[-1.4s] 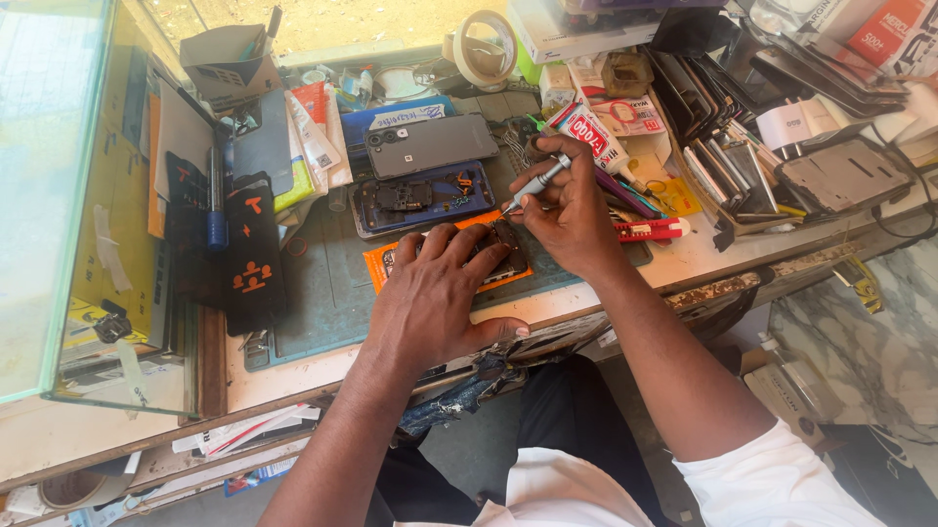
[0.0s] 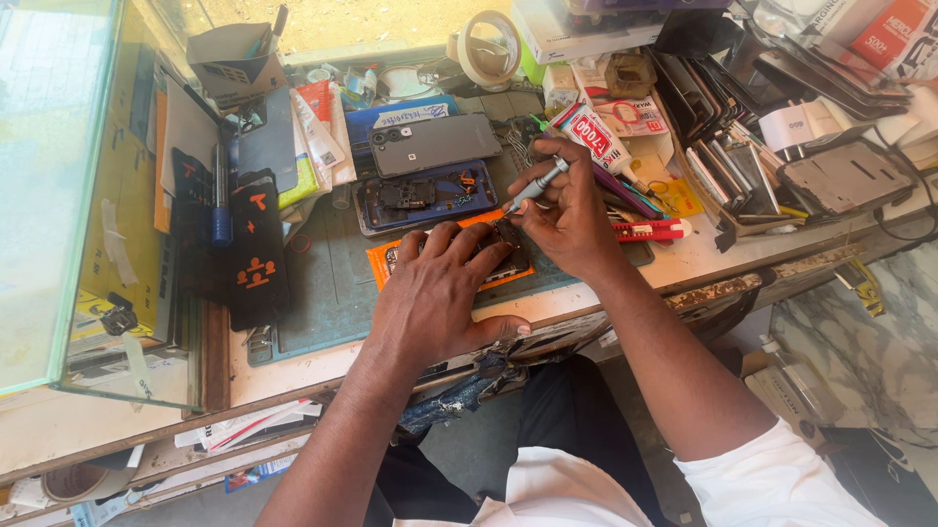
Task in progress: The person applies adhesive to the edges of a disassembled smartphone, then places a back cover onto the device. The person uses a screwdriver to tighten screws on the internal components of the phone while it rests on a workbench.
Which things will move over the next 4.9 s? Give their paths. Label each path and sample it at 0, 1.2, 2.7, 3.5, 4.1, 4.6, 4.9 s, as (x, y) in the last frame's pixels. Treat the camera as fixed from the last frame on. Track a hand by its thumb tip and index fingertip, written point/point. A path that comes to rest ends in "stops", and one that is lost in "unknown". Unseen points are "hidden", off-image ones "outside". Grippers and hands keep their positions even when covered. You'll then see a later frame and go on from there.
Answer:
gray precision screwdriver: (535, 187) (534, 185) (500, 185) (499, 178) (509, 180) stops
right hand: (524, 205)/(541, 146) (522, 199)/(543, 138) (482, 195)/(475, 143) (485, 190)/(475, 130) (493, 199)/(486, 137) (491, 198)/(489, 137) (493, 198)/(499, 133)

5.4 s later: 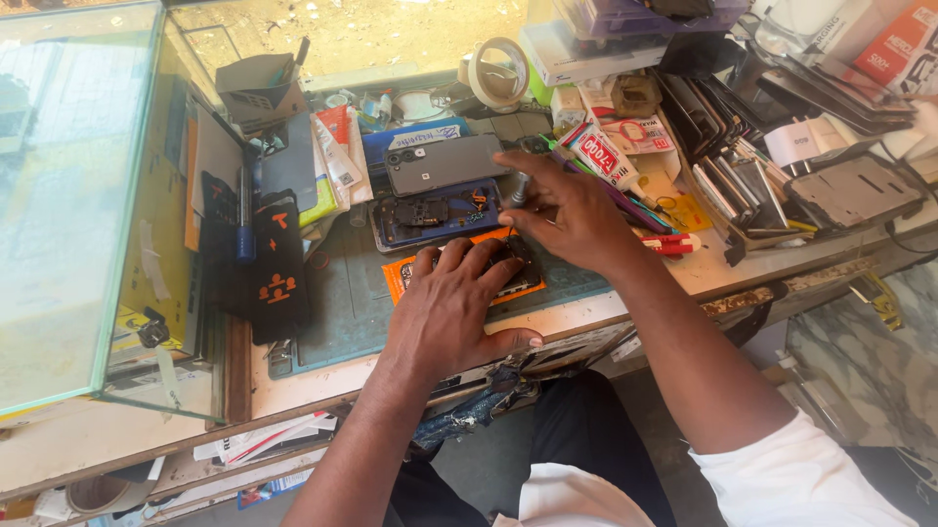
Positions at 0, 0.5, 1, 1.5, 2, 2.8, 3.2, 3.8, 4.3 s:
gray precision screwdriver: (519, 196) (532, 173) (482, 172) (498, 166) (505, 174) (493, 165) (520, 158) (522, 162) (515, 164)
right hand: (508, 217)/(504, 158) (514, 189)/(525, 119) (473, 187)/(473, 136) (488, 176)/(496, 125) (492, 183)/(501, 129) (477, 170)/(493, 117) (504, 157)/(528, 111) (506, 165)/(527, 115) (500, 172)/(517, 121)

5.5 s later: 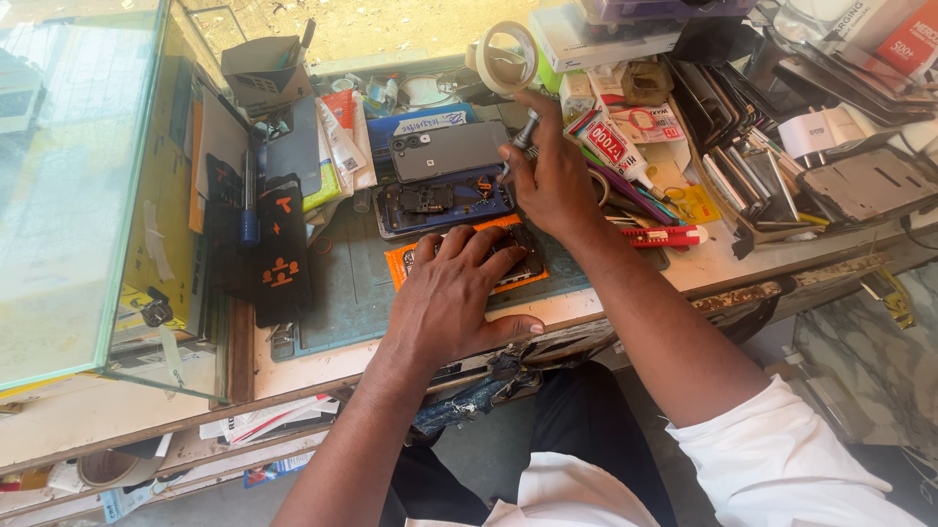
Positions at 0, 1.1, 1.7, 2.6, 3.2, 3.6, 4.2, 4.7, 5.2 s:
gray precision screwdriver: (519, 143) (538, 141) (574, 186) (571, 234) (572, 235) (571, 234) (542, 243) stops
right hand: (505, 145)/(524, 93) (521, 141)/(550, 87) (565, 197)/(593, 138) (565, 250)/(585, 193) (566, 251)/(583, 195) (565, 249)/(582, 194) (536, 265)/(522, 205) (539, 259)/(535, 198) (541, 264)/(538, 201)

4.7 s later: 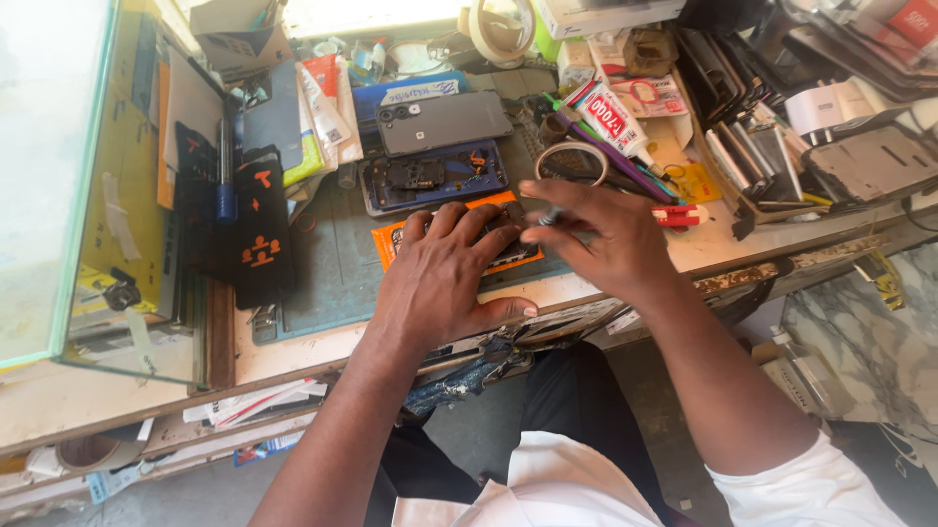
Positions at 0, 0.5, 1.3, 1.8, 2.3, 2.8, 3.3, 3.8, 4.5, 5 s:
gray precision screwdriver: (545, 221) (542, 223) (551, 218) (548, 216) (547, 215) (524, 113) (533, 121) (549, 210) (544, 216) (544, 217)
left hand: (538, 314)/(512, 227) (536, 315)/(511, 229) (536, 315)/(510, 228) (537, 316)/(512, 231) (539, 315)/(513, 229) (537, 310)/(510, 228) (538, 313)/(508, 227) (523, 276)/(504, 229) (504, 264)/(503, 230) (496, 258)/(499, 233)
right hand: (532, 236)/(529, 172) (534, 242)/(532, 176) (527, 241)/(530, 176) (531, 242)/(533, 179) (540, 236)/(539, 173) (510, 126)/(520, 61) (522, 129)/(540, 67) (549, 216)/(572, 156) (543, 223)/(561, 167) (543, 222)/(559, 167)

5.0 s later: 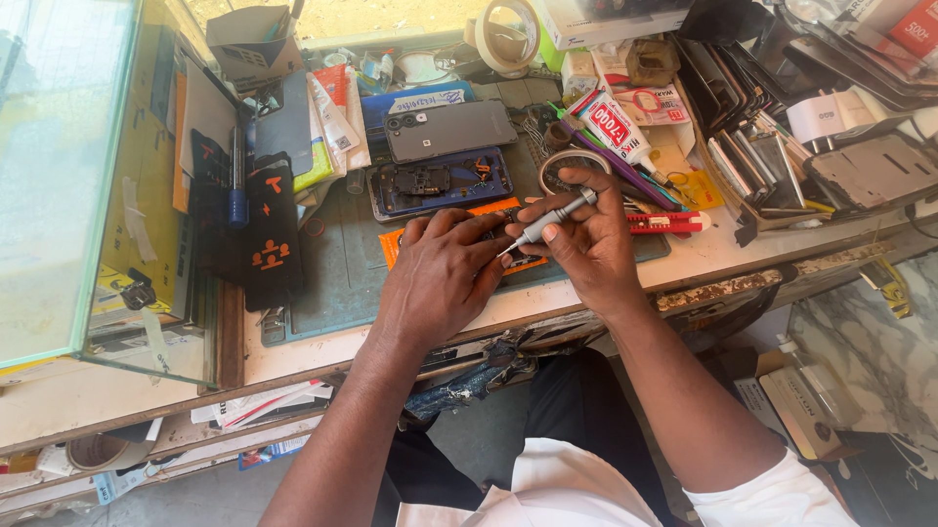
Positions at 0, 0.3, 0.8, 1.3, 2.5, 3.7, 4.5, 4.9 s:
gray precision screwdriver: (548, 222) (549, 222) (549, 222) (549, 222) (546, 226) (545, 230) (587, 204) (580, 201)
left hand: (500, 263)/(504, 239) (501, 262)/(505, 242) (501, 260)/(502, 242) (499, 263)/(509, 232) (498, 269)/(509, 237) (496, 270)/(506, 238) (512, 279)/(512, 238) (510, 283)/(511, 239)
right hand: (547, 228)/(563, 173) (548, 226)/(565, 174) (548, 225)/(566, 172) (546, 227)/(565, 172) (534, 237)/(567, 186) (539, 244)/(564, 179) (569, 215)/(611, 155) (561, 215)/(594, 155)

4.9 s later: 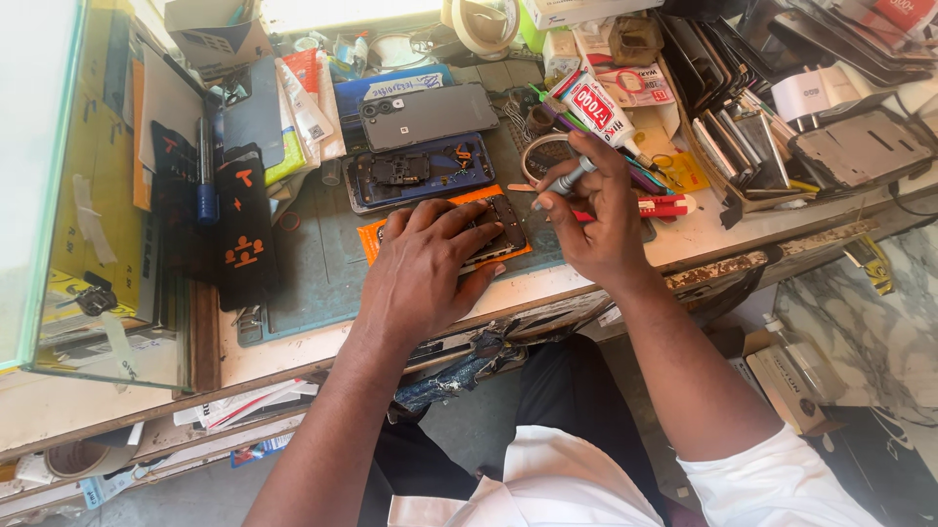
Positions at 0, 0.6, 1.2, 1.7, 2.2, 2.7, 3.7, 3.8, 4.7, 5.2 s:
gray precision screwdriver: (563, 184) (538, 174) (535, 166) (533, 164) (528, 168) (541, 119) (543, 151) (543, 171) (536, 162) (536, 158)
right hand: (543, 199)/(576, 136) (519, 190)/(537, 128) (517, 181)/(521, 122) (514, 186)/(516, 120) (514, 187)/(511, 125) (520, 139)/(537, 71) (530, 157)/(561, 95) (534, 177)/(566, 113) (523, 168)/(548, 108) (521, 166)/(545, 108)

